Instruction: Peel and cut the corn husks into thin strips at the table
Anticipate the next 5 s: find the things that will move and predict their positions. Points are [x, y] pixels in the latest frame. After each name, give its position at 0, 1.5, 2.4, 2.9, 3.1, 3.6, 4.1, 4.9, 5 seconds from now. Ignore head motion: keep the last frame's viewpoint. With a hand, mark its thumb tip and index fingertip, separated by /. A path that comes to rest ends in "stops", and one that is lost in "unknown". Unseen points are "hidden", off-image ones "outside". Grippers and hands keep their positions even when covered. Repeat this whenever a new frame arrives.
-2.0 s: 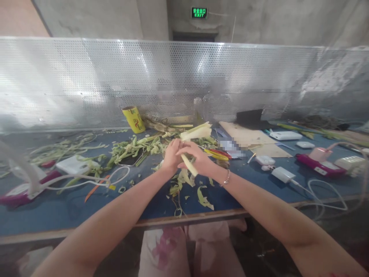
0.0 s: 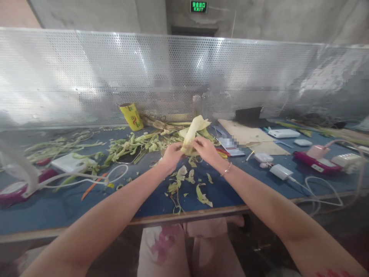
left hand: [192, 146]/[190, 148] [194, 151]/[190, 152] [194, 148]/[194, 149] [195, 151]/[195, 154] [196, 152]/[196, 154] [196, 152]/[195, 153] [195, 153]/[193, 153] [193, 149]/[187, 152] [193, 150]/[186, 153]
right hand: [191, 142]/[194, 147] [189, 146]/[187, 146] [191, 144]/[189, 135] [197, 135]/[196, 127] [195, 140]/[188, 132] [195, 146]/[181, 141] [191, 147]/[181, 144] [192, 145]/[186, 145] [193, 146]/[186, 145]

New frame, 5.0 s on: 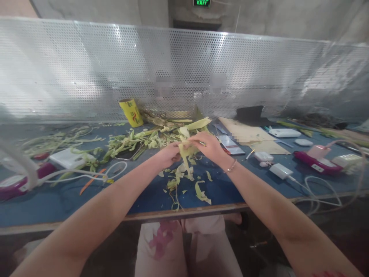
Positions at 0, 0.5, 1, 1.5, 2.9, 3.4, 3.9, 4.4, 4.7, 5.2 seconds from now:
knotted pale green corn husk strips: [186, 148] [186, 152] [190, 149] [190, 148] [189, 143] stops
left hand: [192, 147]/[186, 150] [192, 151]/[186, 151] [185, 150]/[188, 146] [187, 145]/[184, 144] [186, 145]/[182, 141] [187, 145]/[184, 142] [186, 145]/[183, 143] [187, 143]/[185, 143] [184, 146]/[186, 141] [187, 143]/[184, 145]
right hand: [192, 143]/[186, 142] [193, 147]/[186, 151] [195, 144]/[190, 148] [194, 143]/[189, 146] [193, 137]/[193, 142] [194, 135]/[195, 136] [195, 135]/[197, 136] [194, 136]/[196, 137] [195, 135]/[197, 136] [194, 136]/[194, 139]

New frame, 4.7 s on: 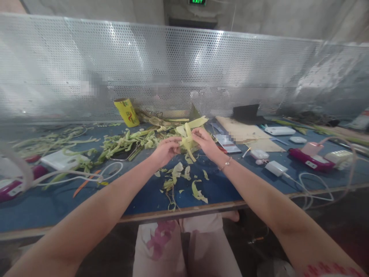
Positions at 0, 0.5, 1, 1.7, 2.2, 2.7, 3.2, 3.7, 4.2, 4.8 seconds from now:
left hand: [180, 145]/[182, 140] [183, 143]/[181, 145] [181, 144]/[174, 146] [178, 140]/[176, 142] [178, 137]/[176, 139] [176, 136]/[172, 138] [174, 138]/[173, 141] [177, 136]/[176, 140] unknown
right hand: [191, 135]/[193, 135] [190, 135]/[191, 139] [189, 138]/[187, 140] [186, 136]/[188, 142] [190, 134]/[187, 137] [194, 130]/[193, 134] [183, 141]/[187, 145] [188, 135]/[189, 140] [194, 131]/[193, 136] [188, 135]/[188, 141]

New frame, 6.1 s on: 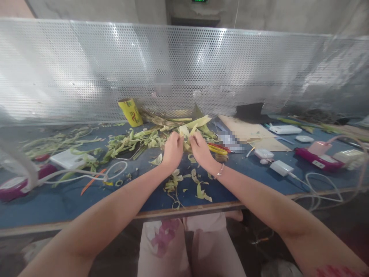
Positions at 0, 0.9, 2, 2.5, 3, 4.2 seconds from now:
left hand: [183, 139]/[178, 144] [180, 132]/[177, 138] [178, 135]/[175, 139] [173, 134]/[172, 138] [184, 133]/[180, 142] [178, 130]/[177, 140]
right hand: [190, 137]/[193, 142] [195, 130]/[195, 135] [188, 135]/[189, 142] [190, 133]/[189, 138] [191, 133]/[194, 140] [195, 129]/[192, 134]

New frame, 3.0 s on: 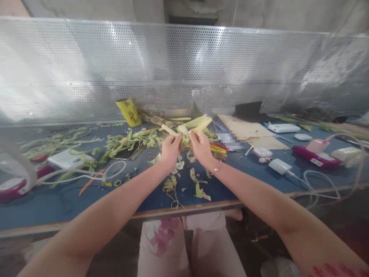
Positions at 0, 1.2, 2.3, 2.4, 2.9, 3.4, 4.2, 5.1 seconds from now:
left hand: [182, 132]/[178, 141] [176, 129]/[175, 139] [187, 142]/[182, 140] [187, 143]/[182, 140] [189, 141]/[185, 137] [187, 140]/[185, 136] [176, 134]/[177, 144] [176, 133]/[177, 140]
right hand: [189, 132]/[192, 139] [193, 128]/[190, 134] [196, 126]/[192, 131] [197, 127]/[192, 131] [198, 125]/[195, 130] [197, 125]/[195, 130] [190, 130]/[188, 136] [185, 137]/[186, 140]

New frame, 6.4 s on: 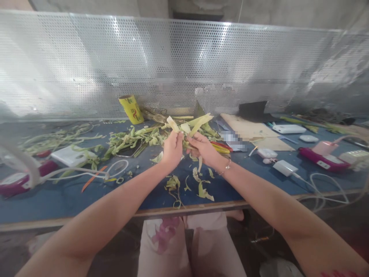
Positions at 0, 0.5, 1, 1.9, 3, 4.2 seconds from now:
left hand: [183, 133]/[181, 140] [178, 129]/[178, 138] [177, 130]/[179, 137] [186, 139]/[186, 132] [181, 134]/[177, 142] [180, 129]/[181, 141]
right hand: [186, 137]/[187, 141] [190, 132]/[189, 136] [193, 129]/[192, 134] [192, 133]/[192, 134] [178, 160]/[172, 150] [192, 137]/[183, 138]

